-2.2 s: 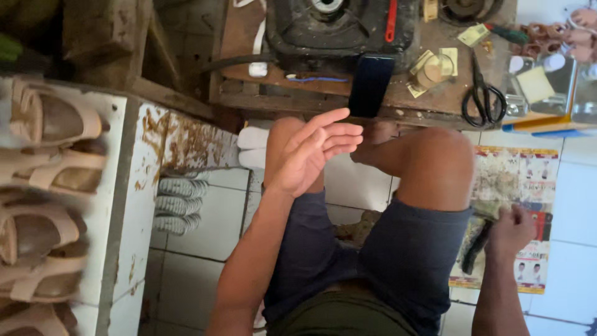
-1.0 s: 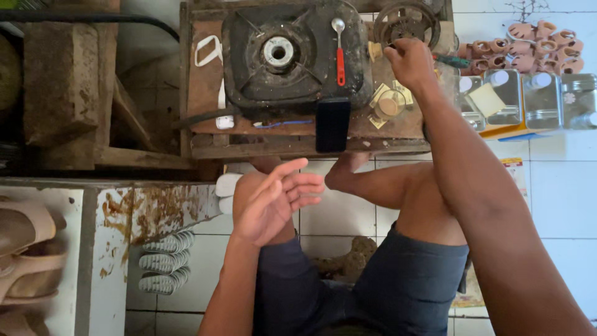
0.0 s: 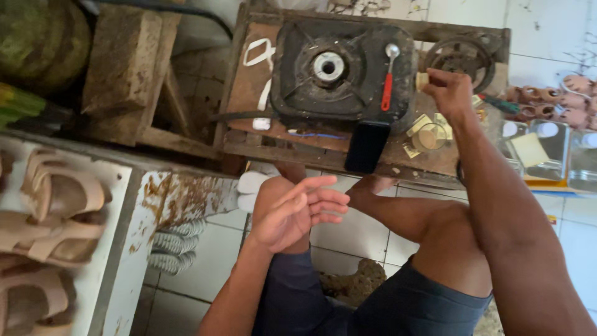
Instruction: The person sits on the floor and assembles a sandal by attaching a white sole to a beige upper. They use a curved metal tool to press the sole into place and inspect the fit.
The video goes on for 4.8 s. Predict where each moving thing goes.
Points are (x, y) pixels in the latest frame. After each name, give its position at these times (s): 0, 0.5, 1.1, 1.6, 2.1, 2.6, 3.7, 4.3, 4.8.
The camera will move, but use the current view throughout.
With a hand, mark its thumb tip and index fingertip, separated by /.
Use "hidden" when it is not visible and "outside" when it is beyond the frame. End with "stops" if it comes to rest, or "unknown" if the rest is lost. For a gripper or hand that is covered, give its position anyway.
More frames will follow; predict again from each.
beige sandal upper on a shoe last: (62, 189) (62, 189) (62, 189) (62, 189) (62, 189) (153, 148) (388, 221) (424, 237) (437, 167)
white sandal sole: (247, 203) (247, 203) (247, 203) (261, 203) (250, 207) (267, 232) (286, 276) (260, 245) (323, 30)
left hand: (303, 196)/(332, 180) (300, 193)/(329, 176) (233, 170)/(246, 158) (256, 199)/(250, 185) (263, 218)/(260, 210) (279, 255)/(261, 251) (376, 292)/(370, 257) (268, 254)/(263, 237) (322, 44)/(298, 0)
right hand: (422, 86)/(428, 69) (420, 86)/(425, 66) (435, 92)/(438, 92) (376, 165)/(379, 157) (186, 202)/(155, 151) (188, 158)/(175, 126) (413, 203)/(377, 189) (481, 231)/(412, 195) (484, 153)/(437, 137)

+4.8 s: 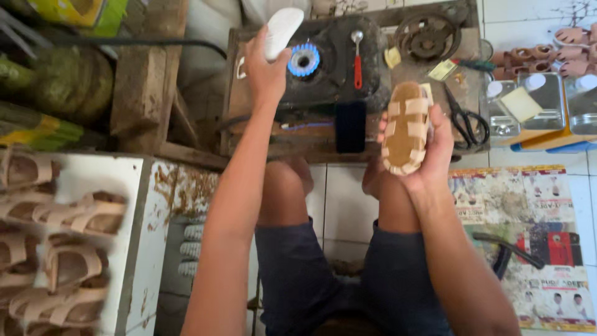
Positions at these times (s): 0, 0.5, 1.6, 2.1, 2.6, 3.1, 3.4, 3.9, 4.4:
beige sandal upper on a shoe last: (406, 128) (401, 129) (399, 130) (370, 95) (294, 36) (299, 43) (302, 47) (346, 90) (376, 204)
white sandal sole: (282, 33) (246, 26) (265, 50) (272, 61) (295, 142) (290, 135) (288, 130) (283, 126) (319, 183)
left hand: (288, 46)/(261, 15) (251, 22)/(225, 14) (272, 56)/(266, 43) (280, 73)/(244, 45) (276, 126)/(282, 120) (261, 122)/(284, 113) (249, 120)/(280, 106) (249, 114)/(277, 101) (285, 163)/(313, 141)
right hand: (439, 105)/(399, 101) (429, 105)/(395, 100) (428, 108)/(393, 102) (373, 75)/(360, 75) (284, 37)/(297, 22) unknown

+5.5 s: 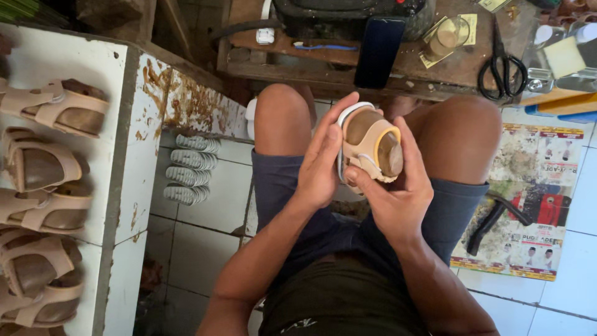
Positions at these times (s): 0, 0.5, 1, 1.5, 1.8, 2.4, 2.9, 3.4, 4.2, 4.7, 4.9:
beige sandal upper on a shoe last: (371, 146) (358, 182) (353, 188) (351, 187) (350, 190) (345, 195) (348, 195) (354, 194) (356, 200) (376, 230) (402, 227)
white sandal sole: (345, 121) (342, 144) (337, 151) (335, 149) (333, 152) (331, 157) (330, 160) (333, 164) (332, 179) (379, 183) (397, 189)
left hand: (333, 124)/(355, 96) (315, 168)/(342, 132) (310, 177)/(338, 139) (308, 176)/(335, 138) (306, 177)/(334, 141) (303, 182)/(332, 149) (303, 182)/(332, 151) (308, 186)/(332, 155) (314, 204)/(332, 163) (344, 200)/(370, 179) (353, 231)/(383, 185)
right hand: (350, 170)/(399, 123) (331, 200)/(387, 162) (328, 207)/(383, 168) (325, 207)/(381, 167) (323, 210)/(377, 170) (322, 213)/(374, 176) (323, 214)/(373, 170) (328, 210)/(373, 168) (331, 220)/(377, 175) (378, 235)/(372, 222) (384, 251)/(371, 241)

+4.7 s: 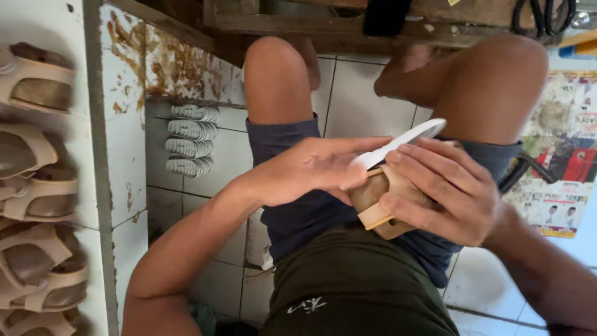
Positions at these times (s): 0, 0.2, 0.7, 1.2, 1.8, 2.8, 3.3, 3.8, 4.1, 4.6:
beige sandal upper on a shoe last: (392, 198) (423, 193) (434, 203) (388, 239) (375, 242) (375, 241) (351, 184) (356, 153) (393, 5) (400, 40)
white sandal sole: (396, 145) (418, 151) (419, 169) (371, 204) (372, 203) (374, 213) (377, 161) (383, 127) (392, 61) (399, 63)
left hand: (355, 166)/(385, 141) (367, 201)/(400, 146) (366, 223)/(397, 166) (354, 205)/(381, 197) (347, 213)/(366, 208) (368, 246)/(373, 212) (344, 163)/(350, 142) (354, 133)/(359, 96) (396, 80)/(387, 10) (418, 75)/(417, 13)
right hand: (394, 202)/(388, 190) (400, 219)/(386, 210) (459, 207)/(485, 162) (396, 243)/(413, 202) (371, 243)/(397, 209) (373, 244)/(404, 191) (396, 207)/(411, 161) (388, 198)/(401, 139) (375, 141)/(415, 94) (424, 76)/(438, 41)

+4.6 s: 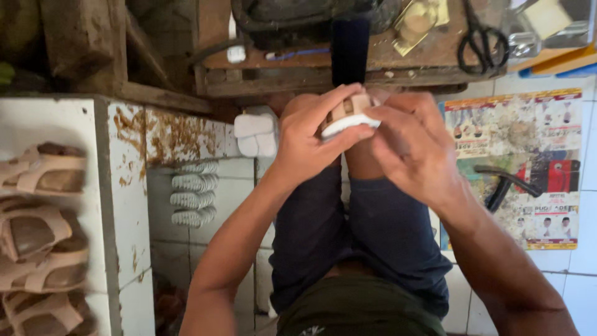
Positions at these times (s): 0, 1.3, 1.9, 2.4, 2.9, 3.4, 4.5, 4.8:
beige sandal upper on a shoe last: (347, 107) (344, 207) (347, 215) (348, 222) (351, 228) (352, 216) (385, 199) (343, 180)
white sandal sole: (350, 124) (370, 192) (372, 201) (369, 198) (378, 208) (367, 187) (390, 167) (366, 175)
curved metal hammer with black handle: (505, 184) (505, 184) (505, 184) (505, 184) (505, 184) (505, 184) (505, 184) (492, 196)
left hand: (368, 131)/(355, 87) (327, 210)/(344, 149) (342, 222)/(348, 166) (344, 232)/(348, 170) (355, 234)/(354, 178) (357, 229)/(351, 172) (389, 212)/(378, 146) (321, 158)/(343, 130)
right hand: (374, 131)/(374, 107) (376, 198)/(382, 152) (402, 202)/(402, 163) (381, 217)/(379, 173) (382, 200)/(380, 169) (395, 217)/(387, 191) (426, 195)/(430, 165) (482, 183)/(511, 165)

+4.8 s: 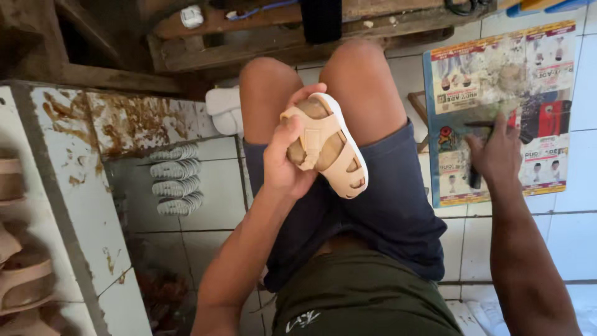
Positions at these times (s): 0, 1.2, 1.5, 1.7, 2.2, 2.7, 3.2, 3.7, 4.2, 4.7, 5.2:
beige sandal upper on a shoe last: (324, 145) (326, 146) (328, 149) (326, 150) (326, 145) (330, 144) (330, 141) (360, 227) (352, 168) (340, 171) (339, 165)
white sandal sole: (349, 135) (349, 134) (347, 137) (348, 138) (348, 134) (352, 136) (349, 130) (387, 213) (364, 150) (368, 156) (365, 149)
curved metal hammer with black handle: (480, 145) (387, 88) (340, 58) (351, 60) (388, 108) (402, 139) (415, 152) (441, 128) (389, 54) (383, 47) (396, 84)
left hand: (295, 122)/(318, 87) (303, 127)/(325, 92) (315, 131)/(330, 101) (314, 131)/(333, 102) (307, 126)/(330, 101) (308, 120)/(328, 97) (288, 113)/(312, 93) (355, 236)/(373, 194) (363, 187)/(354, 155) (344, 162)/(350, 144) (333, 140)/(347, 135)
right hand: (470, 132)/(499, 110) (400, 105)/(376, 98) (369, 121)/(359, 109) (375, 129)/(363, 118) (394, 162)/(377, 150) (400, 181)/(386, 162) (412, 183)/(391, 167) (435, 154)/(398, 150) (402, 136)/(378, 135) (396, 131)/(374, 126) (396, 154)/(384, 139)

